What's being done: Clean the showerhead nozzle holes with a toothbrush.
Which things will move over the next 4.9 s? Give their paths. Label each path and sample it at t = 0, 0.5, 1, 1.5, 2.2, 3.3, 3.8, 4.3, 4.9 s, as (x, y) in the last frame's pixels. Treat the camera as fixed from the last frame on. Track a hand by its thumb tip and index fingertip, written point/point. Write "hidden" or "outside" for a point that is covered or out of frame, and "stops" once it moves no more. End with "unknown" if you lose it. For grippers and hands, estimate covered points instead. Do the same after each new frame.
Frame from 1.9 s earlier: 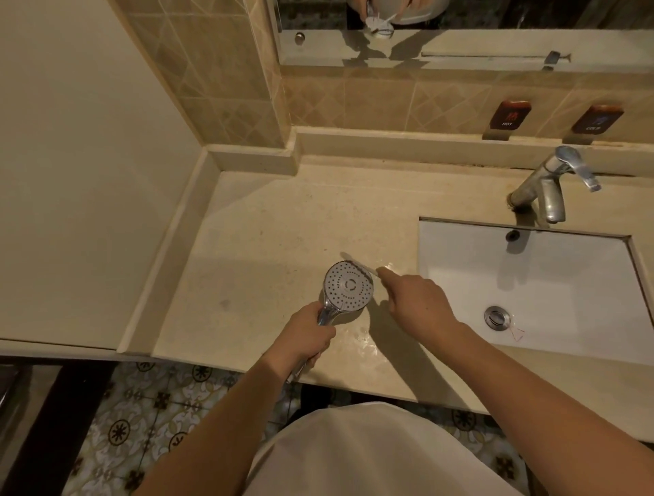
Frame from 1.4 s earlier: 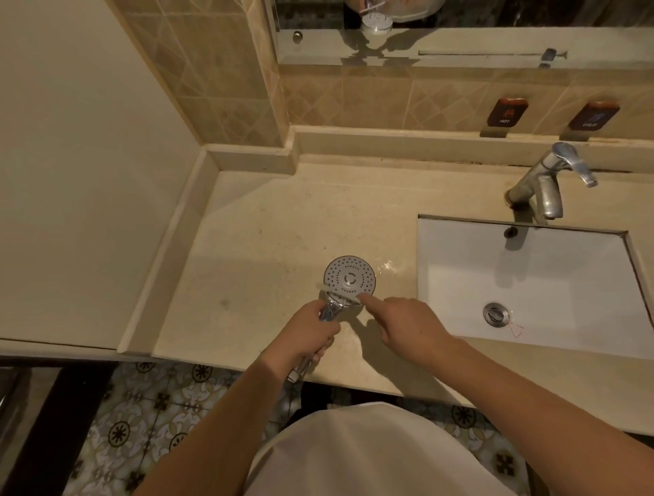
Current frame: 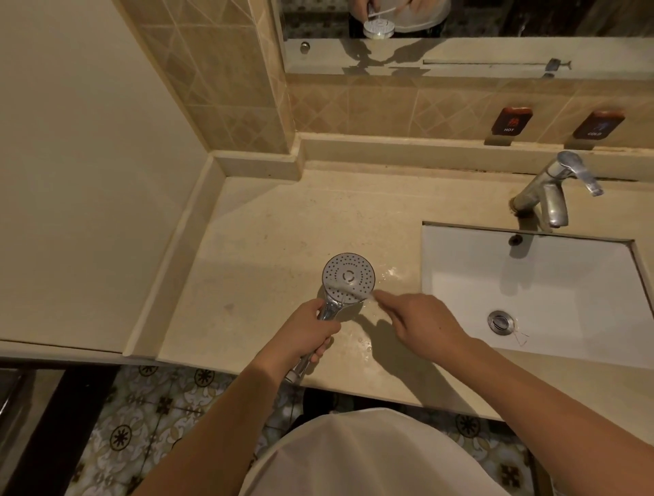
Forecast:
chrome handheld showerhead: (342, 289) (342, 295) (345, 293) (341, 297) (336, 287) (331, 284) (323, 287) (323, 286) (327, 291)
thin toothbrush with dark bristles: (372, 296) (382, 293) (382, 282) (364, 306) (368, 301) (375, 289) (361, 310) (372, 286) (366, 287)
left hand: (335, 325)/(338, 314) (337, 329)/(338, 323) (340, 328)/(342, 320) (337, 334)/(338, 328) (337, 322)/(338, 319) (342, 315)/(335, 315) (338, 317)/(330, 318) (336, 318)/(330, 318) (321, 323)/(323, 319)
right hand: (386, 307)/(369, 294) (400, 304)/(385, 291) (396, 294)/(382, 281) (385, 318)/(367, 303) (385, 312)/(370, 301) (389, 302)/(379, 296) (374, 326)/(362, 314) (384, 300)/(373, 292) (382, 300)/(366, 283)

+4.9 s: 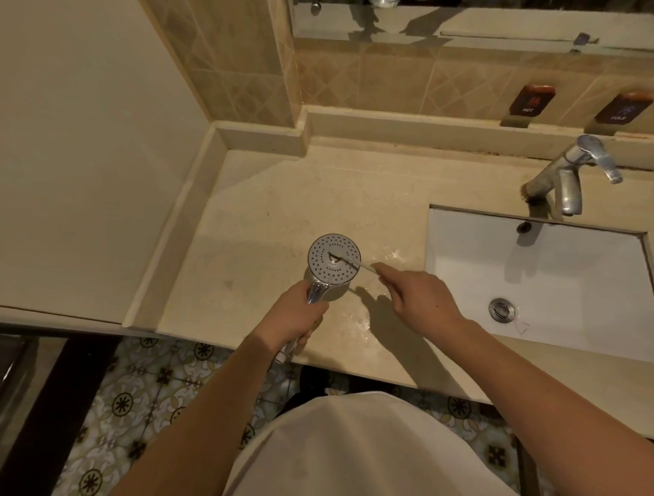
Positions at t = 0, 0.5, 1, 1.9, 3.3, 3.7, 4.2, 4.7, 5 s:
chrome handheld showerhead: (329, 271) (331, 272) (336, 274) (342, 277) (339, 269) (337, 265) (333, 265) (332, 265) (333, 259)
thin toothbrush with dark bristles: (370, 269) (356, 286) (378, 257) (366, 271) (393, 259) (382, 266) (389, 268) (373, 282) (395, 261)
left hand: (322, 303)/(325, 299) (323, 302)/(326, 296) (327, 304)/(330, 296) (333, 306)/(336, 295) (339, 300)/(340, 294) (338, 297)/(337, 292) (340, 296)/(336, 295) stops
right hand: (385, 282)/(370, 265) (375, 296)/(356, 283) (390, 265)/(379, 262) (378, 275)/(366, 271) (403, 268)/(393, 263) (394, 278)/(382, 270) (401, 279)/(392, 271) (387, 296)/(375, 282) (406, 272)/(396, 268)

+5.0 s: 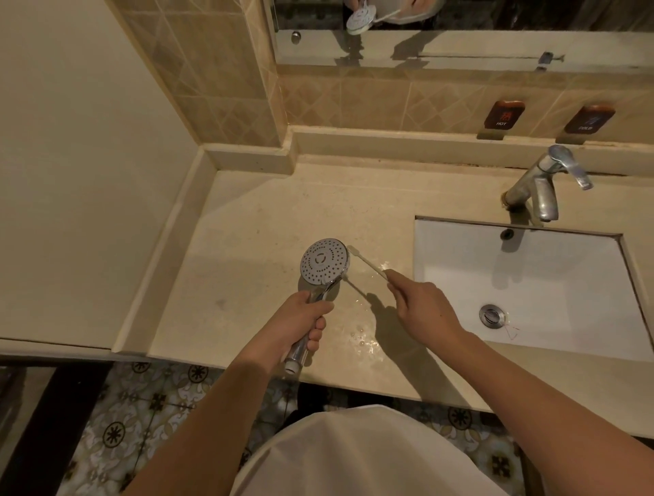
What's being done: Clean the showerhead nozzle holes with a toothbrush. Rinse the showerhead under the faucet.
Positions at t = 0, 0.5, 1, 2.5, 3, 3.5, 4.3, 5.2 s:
chrome handheld showerhead: (322, 274) (317, 259) (321, 262) (275, 289) (368, 276) (483, 254) (526, 249) (526, 246)
thin toothbrush with dark bristles: (382, 273) (375, 267) (352, 282) (325, 287) stops
chrome faucet lever: (571, 167) (571, 167) (571, 167) (571, 167) (571, 167) (571, 167) (556, 160) (554, 158)
left hand: (332, 306)/(324, 307) (323, 292)/(321, 290) (318, 291)/(317, 286) (275, 322)/(274, 321) (363, 310)/(365, 299) (486, 288)/(482, 287) (527, 280)/(522, 277) (526, 279)/(523, 272)
right hand: (393, 283)/(384, 280) (386, 275)/(374, 269) (364, 286)/(351, 285) (316, 301)/(330, 304) (469, 305)/(475, 308) (591, 202)/(605, 176) (577, 188)/(560, 151) (574, 179)/(557, 146)

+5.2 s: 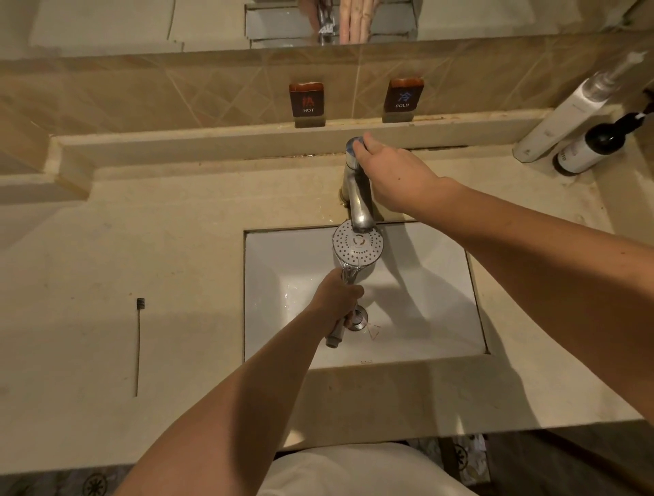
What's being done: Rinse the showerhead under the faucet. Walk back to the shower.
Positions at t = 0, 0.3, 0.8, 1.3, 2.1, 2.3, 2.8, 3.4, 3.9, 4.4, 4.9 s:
chrome handheld showerhead: (355, 255) (355, 253) (356, 258) (352, 259) (353, 256) (354, 257) (348, 267) (365, 289) (466, 349) outside outside
chrome faucet lever: (360, 152) (361, 149) (360, 150) (368, 157) (369, 155) (370, 161) (368, 157) (374, 168) (374, 168) hidden hidden
left hand: (354, 294)/(355, 284) (354, 291)/(355, 279) (354, 299)/(360, 286) (348, 299)/(355, 289) (347, 297)/(353, 292) (349, 296)/(354, 291) (342, 308)/(344, 302) (369, 342)/(364, 325) (442, 401)/(441, 374) outside outside
right hand: (382, 177)/(358, 138) (381, 177)/(356, 146) (381, 180)/(355, 144) (382, 195)/(359, 155) (386, 194)/(361, 157) (391, 202)/(361, 156) (390, 195)/(368, 159) (407, 297)/(410, 267) (489, 386)/(517, 361) outside unknown

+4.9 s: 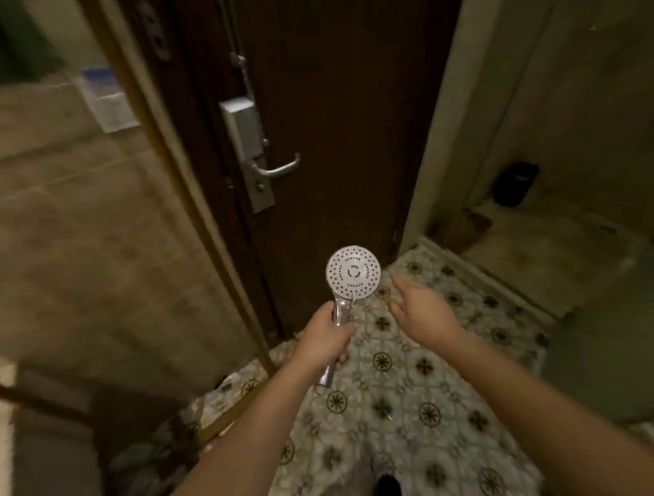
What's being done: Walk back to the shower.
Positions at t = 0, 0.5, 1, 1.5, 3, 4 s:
chrome handheld showerhead: (349, 285) (534, 253) (565, 178) (597, 129) outside outside
left hand: (351, 327)/(352, 316) (524, 286)/(527, 278) (545, 197)/(547, 189) (581, 148)/(583, 143) outside outside
right hand: (387, 298)/(393, 268) (572, 287)/(590, 266) (595, 208)/(609, 198) (609, 161)/(625, 153) outside outside

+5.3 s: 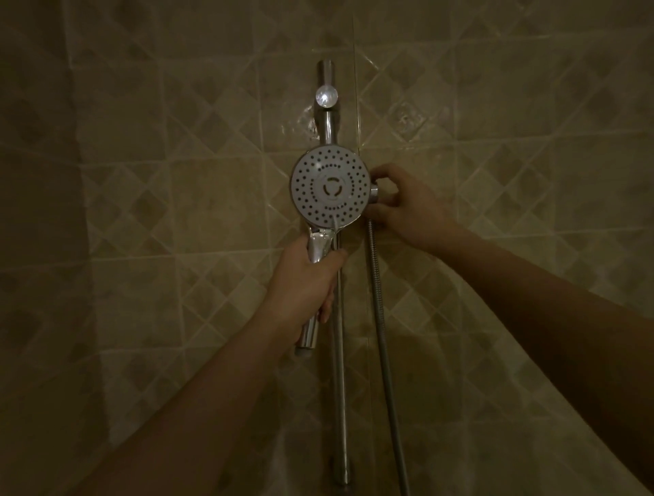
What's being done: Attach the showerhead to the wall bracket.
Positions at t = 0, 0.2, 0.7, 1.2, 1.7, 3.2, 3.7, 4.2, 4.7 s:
chrome handheld showerhead: (327, 209) (324, 212) (322, 221) (323, 227) (323, 236) (331, 252) (342, 256) (337, 259) (337, 264)
flexible metal shower hose: (384, 348) (380, 347) (381, 344) (383, 329) (383, 350) (388, 349) stops
left hand: (341, 250)/(332, 258) (337, 254)/(330, 264) (335, 263)/(325, 270) (335, 268)/(324, 281) (338, 277)/(327, 291) (338, 293)/(329, 303) (350, 293)/(341, 301) (343, 294)/(335, 302) (343, 296)/(336, 302)
right hand: (366, 209)/(366, 179) (371, 212)/(364, 181) (376, 202)/(367, 182) (376, 175)/(379, 153) (379, 175)/(373, 167) (365, 213)/(373, 169) (370, 225)/(374, 190) (370, 211)/(368, 167) (364, 172)/(360, 183)

